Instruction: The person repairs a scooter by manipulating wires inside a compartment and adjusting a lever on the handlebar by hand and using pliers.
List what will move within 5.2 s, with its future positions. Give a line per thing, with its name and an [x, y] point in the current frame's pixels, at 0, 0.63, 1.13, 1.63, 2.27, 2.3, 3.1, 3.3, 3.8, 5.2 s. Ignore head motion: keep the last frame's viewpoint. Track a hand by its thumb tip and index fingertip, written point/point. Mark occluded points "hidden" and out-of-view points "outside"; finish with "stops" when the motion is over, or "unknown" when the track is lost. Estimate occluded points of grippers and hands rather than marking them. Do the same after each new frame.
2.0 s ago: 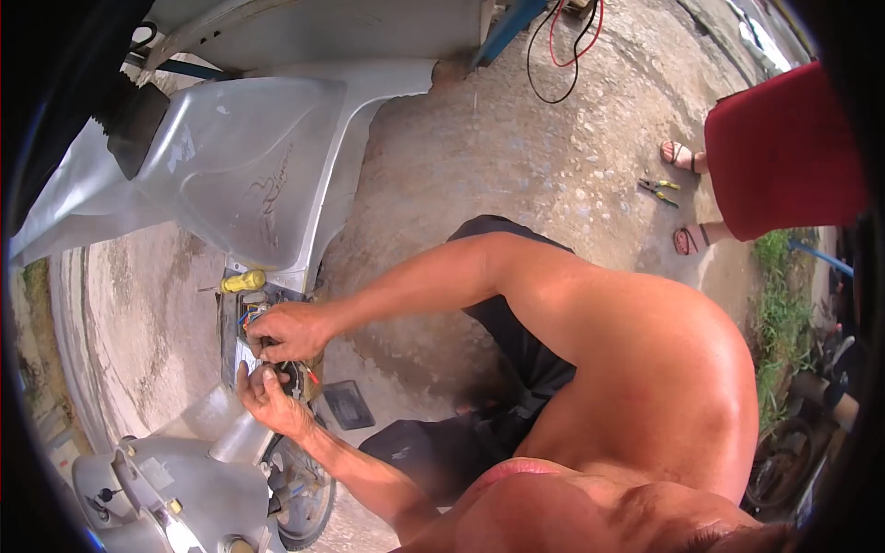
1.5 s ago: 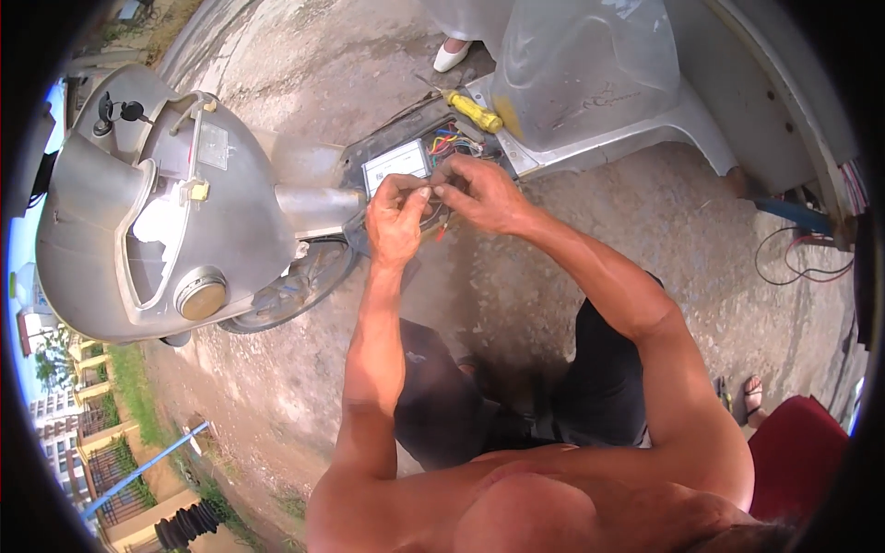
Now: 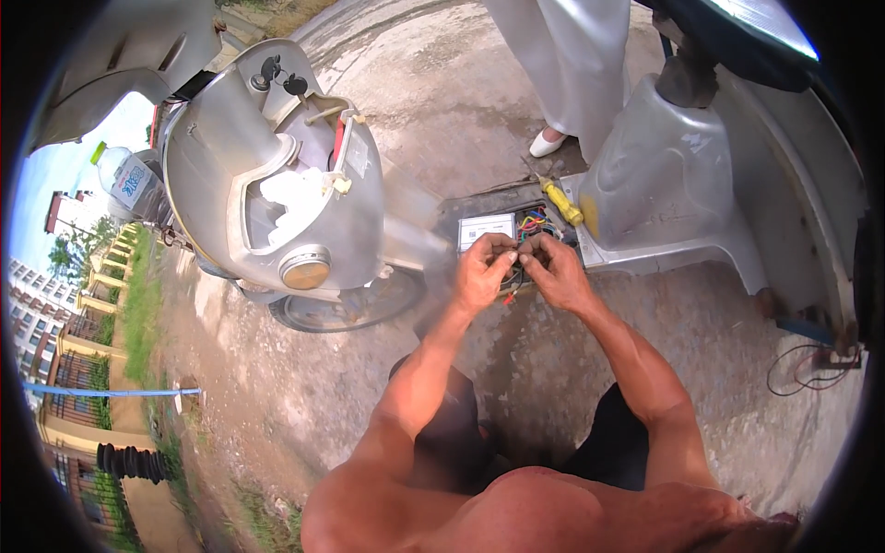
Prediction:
left hand: [511, 254]/[510, 248] [508, 256]/[506, 249] [507, 257]/[505, 253] [451, 232]/[450, 224] [481, 248]/[483, 246] [491, 256]/[493, 256] [252, 450]/[261, 454] [227, 437]/[236, 440] [187, 375]/[189, 377] outside
right hand: [526, 257]/[529, 255] [524, 261]/[526, 256] [523, 263]/[525, 256] [544, 233]/[539, 228] [547, 290]/[548, 304] [541, 300]/[547, 320] unknown

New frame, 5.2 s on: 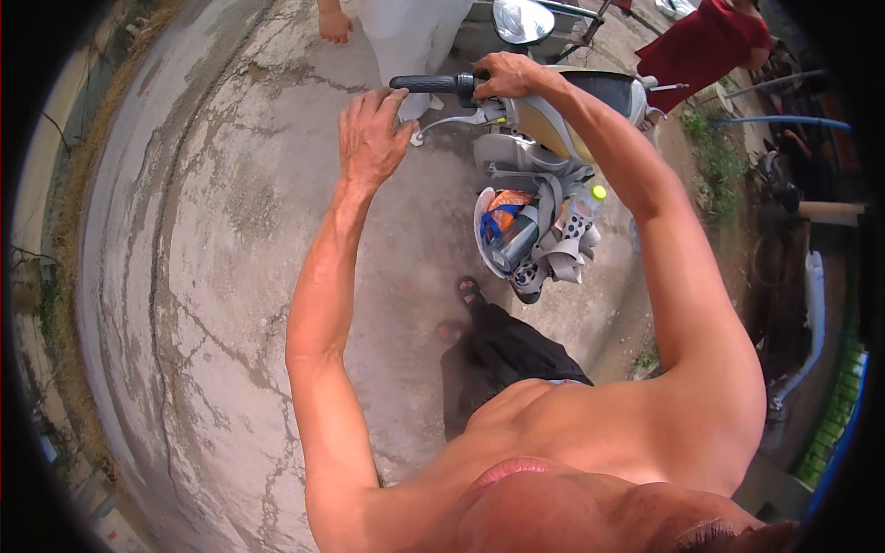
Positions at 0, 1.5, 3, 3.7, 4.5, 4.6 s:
black throttle grip: [429, 84] [447, 84] [438, 87] stops
left hand: [411, 119]/[403, 91] [425, 101]/[432, 79] [474, 132]/[502, 117] [480, 129]/[500, 125] [477, 114]/[495, 109] [472, 111]/[492, 108]
right hand: [479, 92]/[484, 82] [491, 104]/[492, 95] [491, 80]/[489, 72] [503, 59]/[515, 54] [435, 299]/[433, 293] [436, 301]/[434, 294]

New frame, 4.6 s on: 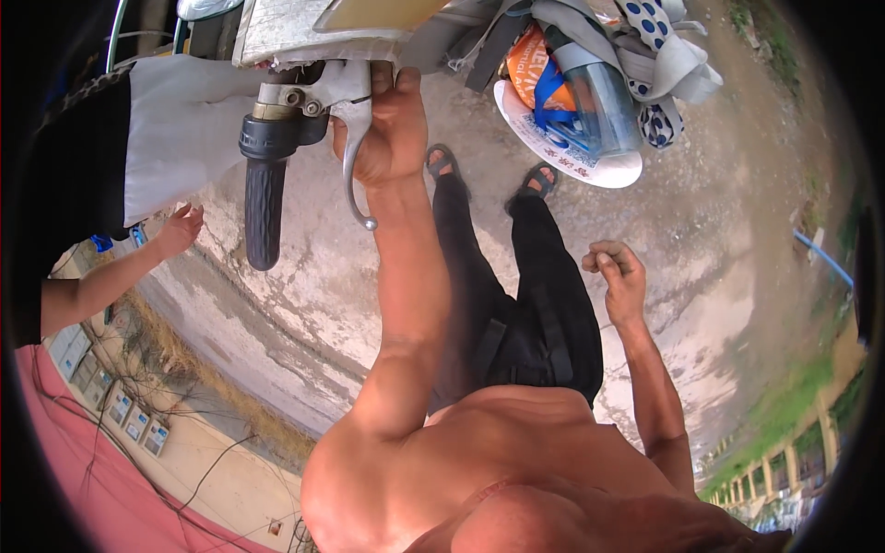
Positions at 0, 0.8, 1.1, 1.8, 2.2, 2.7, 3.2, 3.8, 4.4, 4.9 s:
black throttle grip: [265, 198] [265, 198] [265, 198] [265, 198] [265, 198] [265, 198] [265, 198] [265, 198] [265, 198] [272, 147]
thin black brake lever cable: hidden hidden hidden hidden hidden [433, 111] [405, 114] [392, 102] [385, 132] [389, 124]
left hand: [331, 117]/[334, 68] [323, 95]/[337, 64] [322, 88]/[352, 76] [340, 91]/[386, 81] [345, 86]/[383, 73] [355, 99]/[370, 86] [330, 90]/[405, 45] [354, 111]/[404, 128] [383, 312]/[385, 292] [313, 127]/[264, 82]
right hand: [602, 255]/[592, 247] [533, 197]/[522, 190] [487, 154]/[478, 149] [441, 104]/[438, 95] [399, 63]/[391, 37] [417, 78]/[416, 51] [390, 113]/[415, 121] [389, 63]/[390, 92] [383, 86]/[385, 96] [372, 53]/[360, 86]

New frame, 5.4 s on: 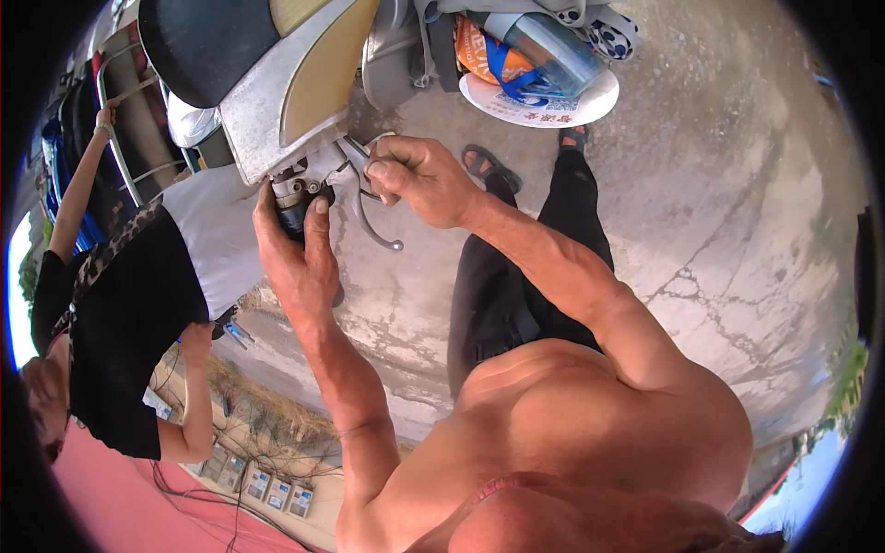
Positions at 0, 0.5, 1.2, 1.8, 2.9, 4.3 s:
black throttle grip: [296, 224] [307, 214] [325, 192] [330, 189] [317, 183] [333, 200]
thin black brake lever cable: [371, 191] [384, 178] [381, 199] [382, 192] [390, 183] [414, 166]
left hand: [317, 199]/[277, 181] [319, 193]/[276, 174] [324, 194]/[273, 168] [324, 192]/[278, 168] [321, 192]/[276, 168] [332, 225]/[315, 221]
right hand: [370, 165]/[389, 188] [326, 128]/[334, 129] [357, 169]/[401, 174] [349, 126]/[381, 142] [370, 127]/[380, 139] [394, 112]/[400, 135]

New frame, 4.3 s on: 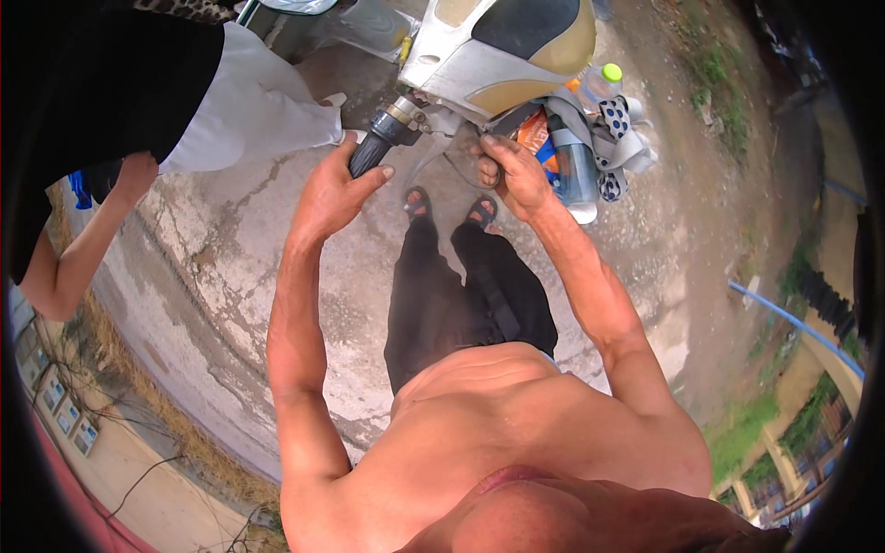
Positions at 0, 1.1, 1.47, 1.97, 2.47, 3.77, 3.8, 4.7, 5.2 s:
black throttle grip: [371, 152] [373, 147] [368, 152] [374, 149] [372, 150] [371, 149] [371, 149] [375, 151] [345, 146]
thin black brake lever cable: [467, 177] [463, 178] [456, 178] [459, 176] [455, 177] [450, 159] [450, 159] [478, 159] [478, 159]
left hand: [385, 169]/[362, 156] [388, 172]/[383, 151] [384, 166]/[360, 152] [380, 162]/[357, 151] [380, 166]/[354, 155] [381, 168]/[355, 157] [381, 168]/[355, 157] [379, 165]/[353, 157] [343, 169]/[305, 163]
right hand: [489, 138]/[475, 152] [489, 139]/[475, 149] [476, 124]/[467, 123] [474, 126]/[464, 129] [472, 128]/[466, 129] [452, 121]/[448, 120] [456, 123]/[448, 126] [567, 259]/[560, 257] [688, 294]/[683, 293]

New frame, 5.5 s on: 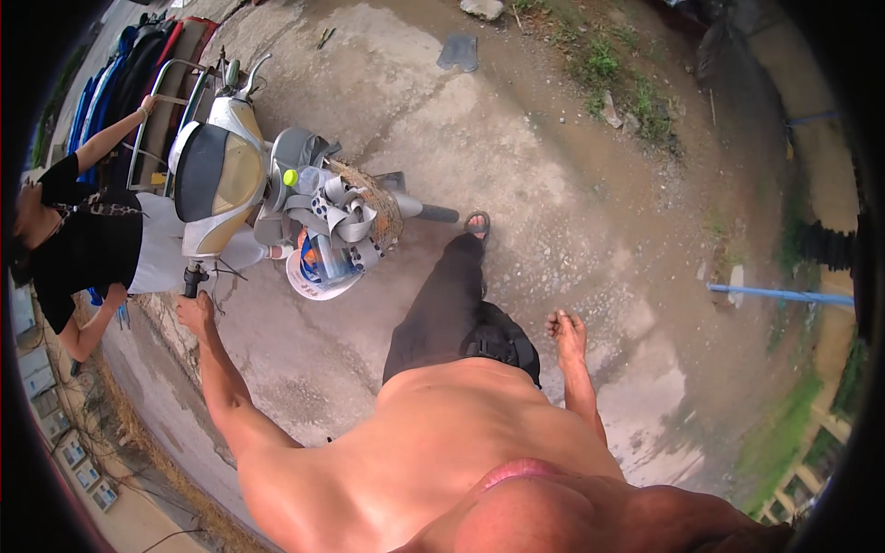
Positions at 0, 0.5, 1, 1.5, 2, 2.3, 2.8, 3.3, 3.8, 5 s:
black throttle grip: [191, 286] [184, 309] [190, 305] [190, 305] [190, 305] [190, 305] hidden hidden hidden hidden
left hand: [198, 293]/[182, 296] [191, 311]/[178, 312] [314, 326]/[323, 332] [480, 250]/[487, 254] [386, 127]/[393, 130] [366, 103]/[370, 106] [322, 134]/[322, 137] [312, 169]/[310, 175] [298, 164]/[297, 167] [297, 174]/[297, 175]
right hand: [561, 311]/[555, 311] [592, 211]/[589, 214] [625, 174]/[626, 179] outside outside [320, 23]/[326, 25] [317, 104]/[322, 106] [312, 138]/[314, 140] [295, 155]/[291, 159] [290, 162]/[286, 167]

